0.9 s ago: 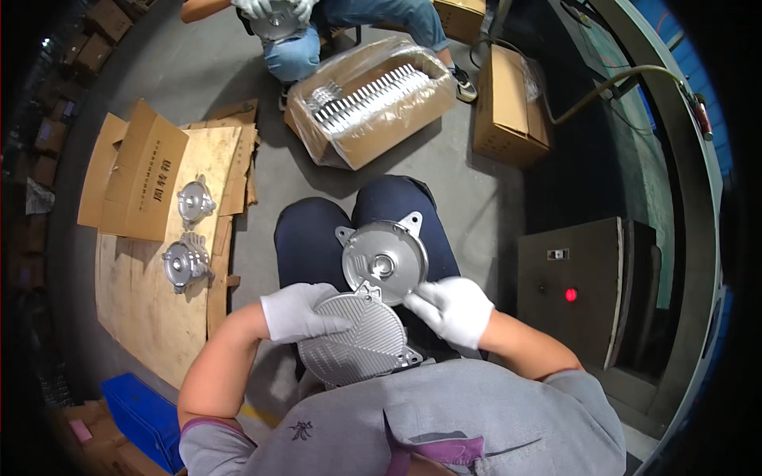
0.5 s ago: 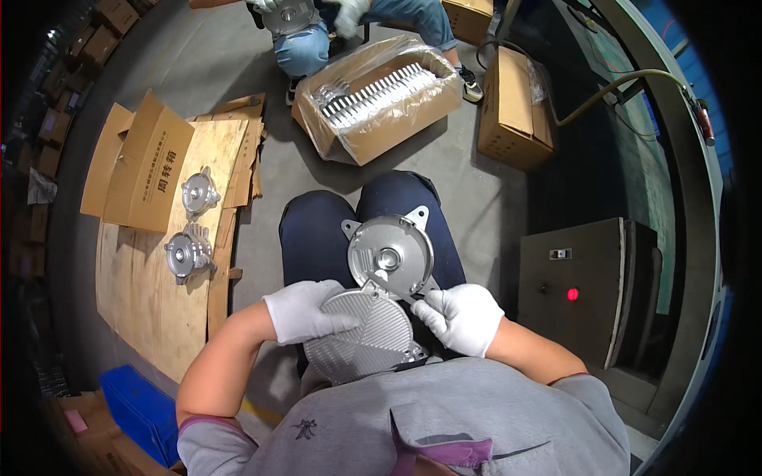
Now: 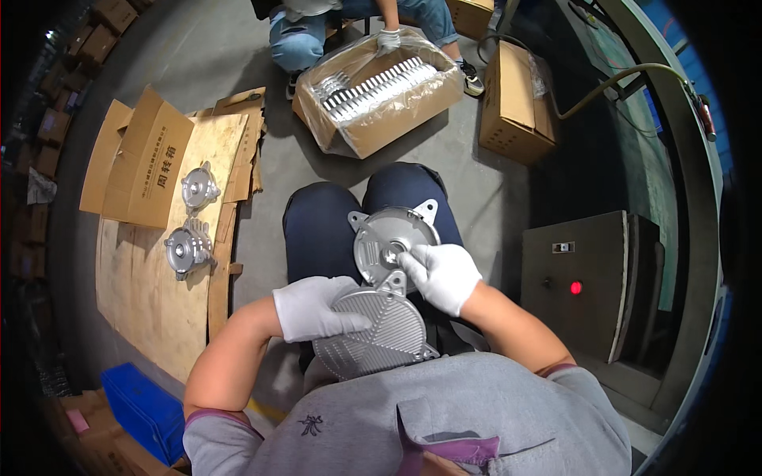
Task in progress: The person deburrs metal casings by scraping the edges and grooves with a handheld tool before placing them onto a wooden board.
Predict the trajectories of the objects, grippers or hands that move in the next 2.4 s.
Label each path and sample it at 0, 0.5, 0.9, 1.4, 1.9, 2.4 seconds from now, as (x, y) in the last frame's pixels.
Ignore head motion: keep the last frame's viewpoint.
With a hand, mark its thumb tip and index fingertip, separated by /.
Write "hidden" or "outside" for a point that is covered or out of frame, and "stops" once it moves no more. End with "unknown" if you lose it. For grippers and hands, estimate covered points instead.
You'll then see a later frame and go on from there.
thin metal deburring tool: (392, 248) (389, 267) (381, 226) (376, 245) (405, 271) (395, 259)
left hand: (374, 320)/(356, 301) (364, 313)/(350, 295) (368, 315)/(354, 298) (384, 291)/(356, 273) (383, 286)/(360, 274) (394, 292)/(370, 283)
right hand: (403, 257)/(415, 269) (406, 286)/(413, 288) (400, 248)/(405, 255) (395, 268)/(387, 254) (430, 306)/(413, 275) (424, 298)/(406, 253)

